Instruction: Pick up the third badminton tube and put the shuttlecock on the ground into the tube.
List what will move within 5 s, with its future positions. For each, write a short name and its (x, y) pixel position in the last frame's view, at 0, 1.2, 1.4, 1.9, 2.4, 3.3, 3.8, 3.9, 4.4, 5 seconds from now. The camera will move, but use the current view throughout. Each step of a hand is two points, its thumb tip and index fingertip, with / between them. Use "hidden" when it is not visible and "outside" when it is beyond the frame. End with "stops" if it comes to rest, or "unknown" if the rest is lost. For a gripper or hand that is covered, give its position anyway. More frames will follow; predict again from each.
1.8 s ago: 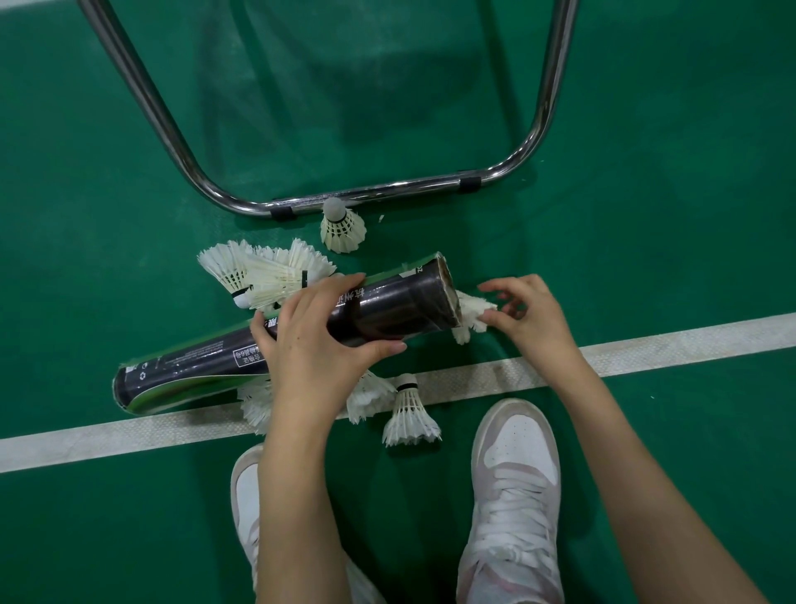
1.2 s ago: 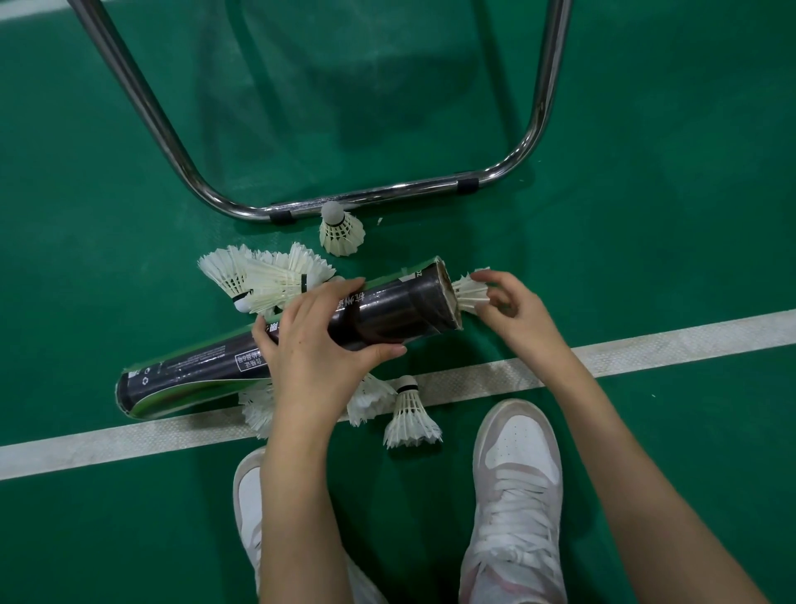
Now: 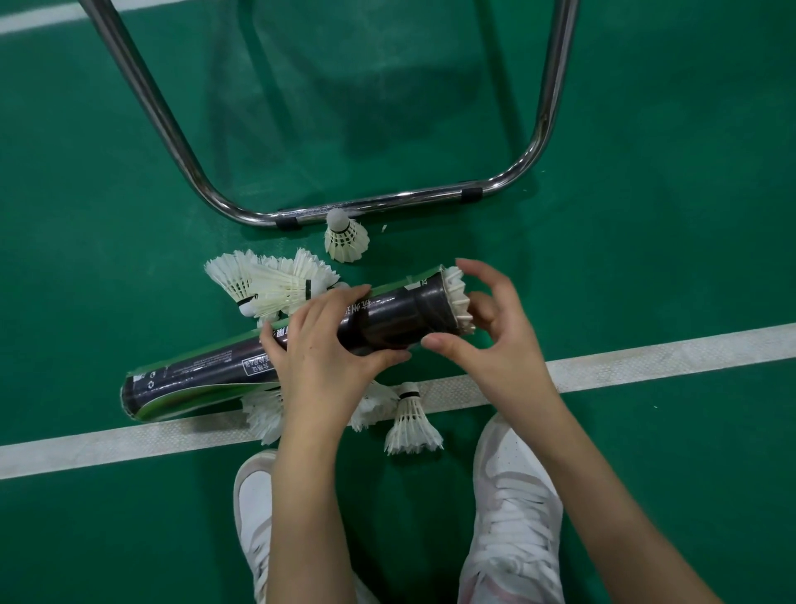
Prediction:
dark brown and green shuttlecock tube: (292, 347) (286, 350) (284, 350) (285, 351) (263, 351) (262, 357) (262, 357) (263, 357) (264, 358) (275, 358)
white feather shuttlecock: (412, 423) (412, 423) (412, 423) (412, 423) (412, 423) (420, 377) (461, 315) (462, 316) (461, 307) (450, 291)
left hand: (413, 348)/(371, 285) (409, 349)/(367, 286) (408, 349)/(369, 286) (409, 352)/(369, 287) (382, 342)/(340, 280) (384, 353)/(347, 290) (385, 354)/(345, 295) (384, 355)/(346, 296) (387, 357)/(350, 297) (401, 355)/(363, 294)
right hand: (418, 337)/(451, 261) (410, 326)/(432, 258) (412, 328)/(449, 237) (416, 323)/(435, 239) (433, 342)/(461, 262) (445, 365)/(434, 359) (483, 289)/(480, 278) (486, 294)/(487, 286) (468, 308)/(469, 300) (454, 302)/(454, 291)

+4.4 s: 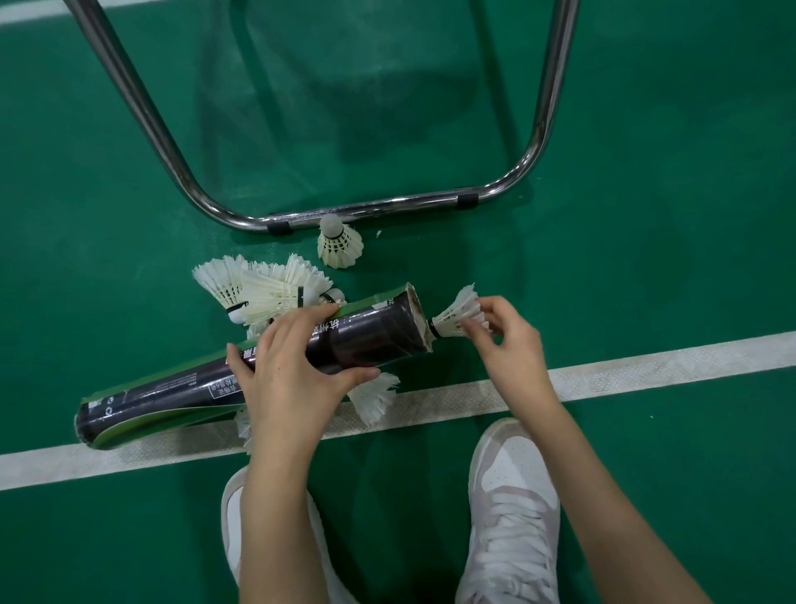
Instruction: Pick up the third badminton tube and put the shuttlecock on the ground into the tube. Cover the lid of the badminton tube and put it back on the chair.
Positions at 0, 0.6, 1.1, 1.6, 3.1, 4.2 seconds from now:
dark brown and green shuttlecock tube: (254, 370) (265, 369) (265, 368) (268, 369) (273, 365) hidden
white feather shuttlecock: (458, 316) (448, 302) (445, 308) (435, 318) hidden hidden
left hand: (382, 368)/(344, 305) (396, 366)/(357, 302) (394, 364)/(355, 301) (396, 364)/(355, 303) (400, 359)/(338, 264) unknown
right hand: (464, 316)/(465, 308) (451, 312)/(452, 301) (409, 339)/(442, 305) (391, 356)/(419, 308) (398, 345)/(417, 308) unknown

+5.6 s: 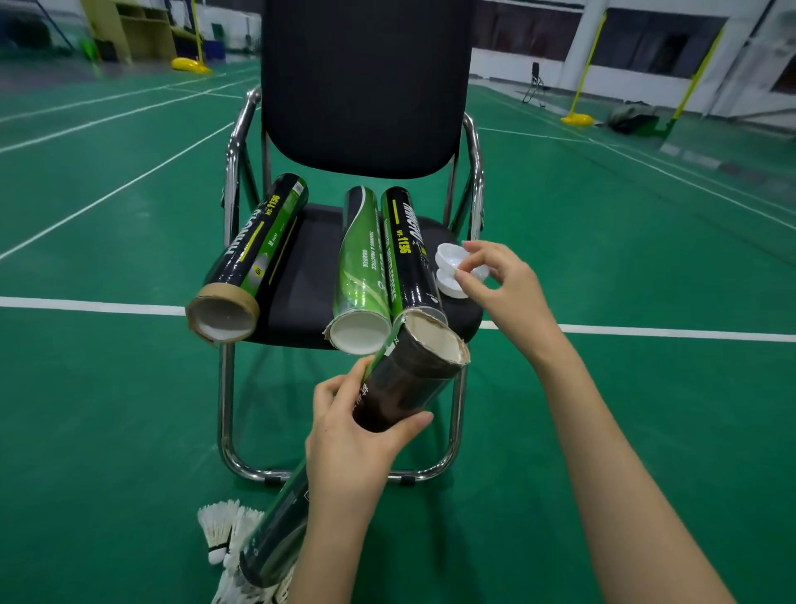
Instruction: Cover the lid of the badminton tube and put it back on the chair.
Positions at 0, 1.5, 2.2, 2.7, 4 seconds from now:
dark brown and green shuttlecock tube: (348, 448) (338, 501) (314, 550) (348, 553) (362, 578)
white plastic tube lid: (458, 259) (412, 310) (397, 375) (396, 369) (383, 355)
left hand: (434, 415)/(385, 353) (442, 430)/(395, 363) (417, 466)/(363, 289) (425, 460)/(378, 298) (426, 469)/(367, 326)
right hand: (457, 275)/(460, 281) (367, 365)/(380, 248) (362, 425)/(368, 302) (369, 407)/(384, 325) (372, 386)/(419, 363)

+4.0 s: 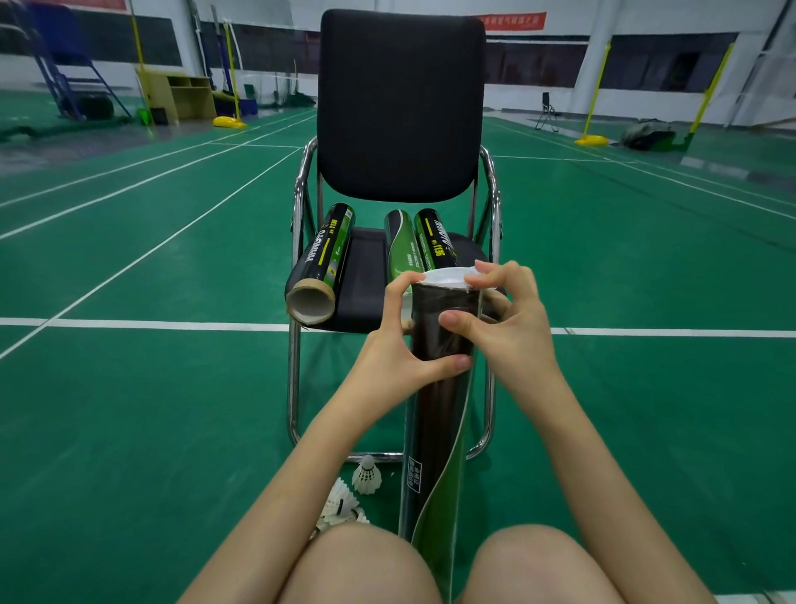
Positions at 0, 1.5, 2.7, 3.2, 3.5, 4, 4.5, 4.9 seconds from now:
dark brown and green shuttlecock tube: (438, 423) (453, 430) (450, 430) (458, 419) (456, 421) (453, 425) (457, 429) (459, 433)
white plastic tube lid: (449, 276) (447, 271) (437, 284) (446, 281) (443, 287) (443, 292) (450, 297) (454, 305)
left hand: (473, 363)/(430, 280) (465, 353)/(422, 275) (463, 363)/(419, 284) (475, 375)/(431, 280) (472, 378)/(436, 275) (472, 377)/(437, 281) (478, 384)/(442, 295) (477, 389)/(446, 295)
right hand: (436, 315)/(467, 286) (434, 312)/(458, 247) (432, 312)/(458, 284) (451, 312)/(464, 279) (445, 318)/(454, 282) (444, 323)/(451, 288) (449, 324)/(459, 293) (450, 322)/(468, 297)

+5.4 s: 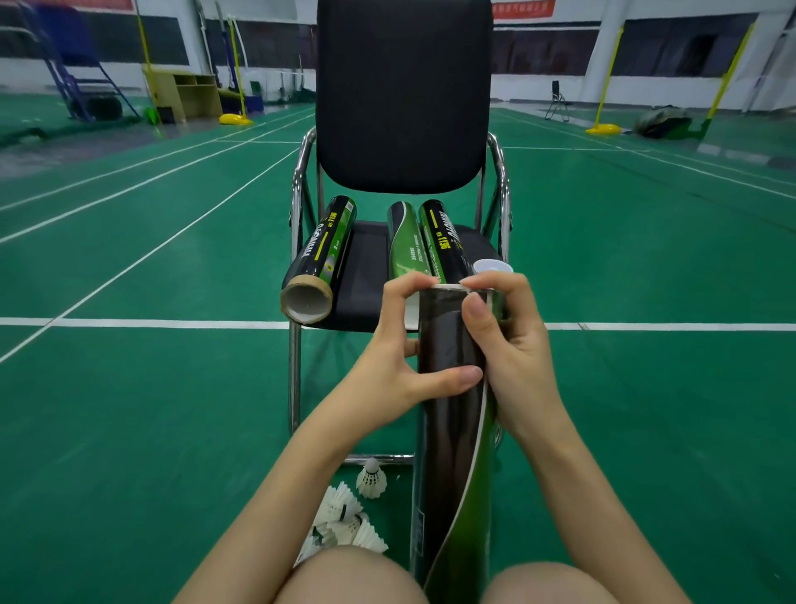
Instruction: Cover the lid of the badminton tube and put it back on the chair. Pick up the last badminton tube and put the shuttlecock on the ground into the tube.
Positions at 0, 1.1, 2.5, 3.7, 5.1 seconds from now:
dark brown and green shuttlecock tube: (454, 438) (364, 349) (378, 262) (380, 269) (380, 269)
black and green tube with brown taped rim: (323, 257) (323, 257) (313, 244) (288, 242) (300, 391)
white plastic tube lid: (453, 288) (509, 184) (374, 302) (372, 309) (372, 309)
left hand: (479, 371)/(443, 284) (466, 288)/(491, 140) (337, 335)/(327, 283) (320, 303)/(301, 232) (345, 421)/(346, 331)
right hand: (468, 290)/(464, 282) (463, 214)/(463, 157) (364, 322)/(372, 267) (317, 315)/(327, 230) (403, 399)/(420, 308)

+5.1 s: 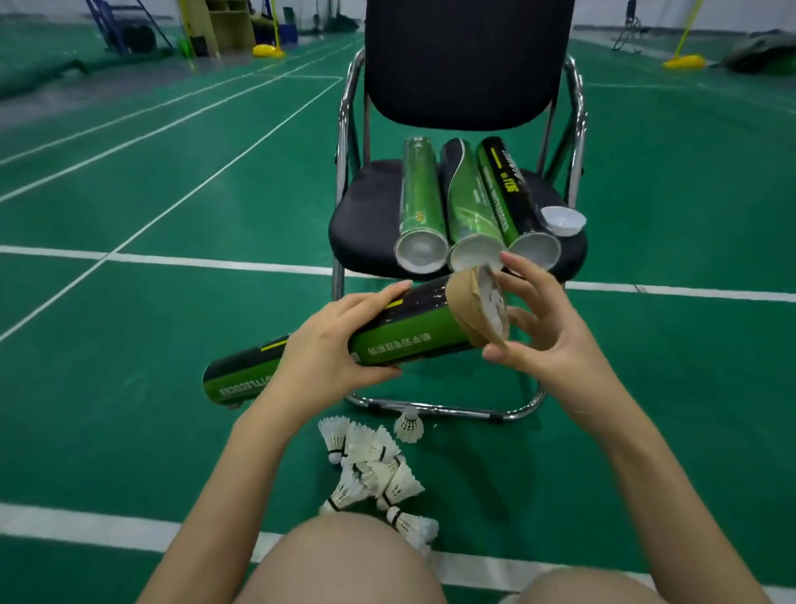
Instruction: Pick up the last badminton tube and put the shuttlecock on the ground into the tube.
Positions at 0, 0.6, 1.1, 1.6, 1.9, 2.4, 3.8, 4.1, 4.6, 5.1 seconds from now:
black and green tube with brown taped rim: (358, 339) (296, 446) (299, 450) (297, 467) (304, 468) (308, 471) (313, 470) (310, 470) (309, 468) (290, 473)
white feather shuttlecock: (409, 426) (409, 426) (409, 426) (410, 427) (425, 433) (430, 444) hidden hidden hidden hidden
left hand: (399, 373)/(407, 277) (347, 455)/(348, 396) (344, 458)/(343, 406) (344, 477)/(344, 421) (349, 483)/(352, 425) (357, 489)/(368, 432) (361, 489)/(372, 434) (360, 489)/(370, 435) (359, 488)/(371, 435) (342, 489)/(352, 433)
right hand: (474, 356)/(497, 255) (425, 430)/(433, 401) (408, 431)/(420, 406) (406, 434)/(415, 415) (418, 441)/(425, 419) (423, 459)/(423, 431) (412, 465)/(427, 423) (412, 464)/(422, 425) (412, 467)/(418, 427) (425, 475)/(434, 445)

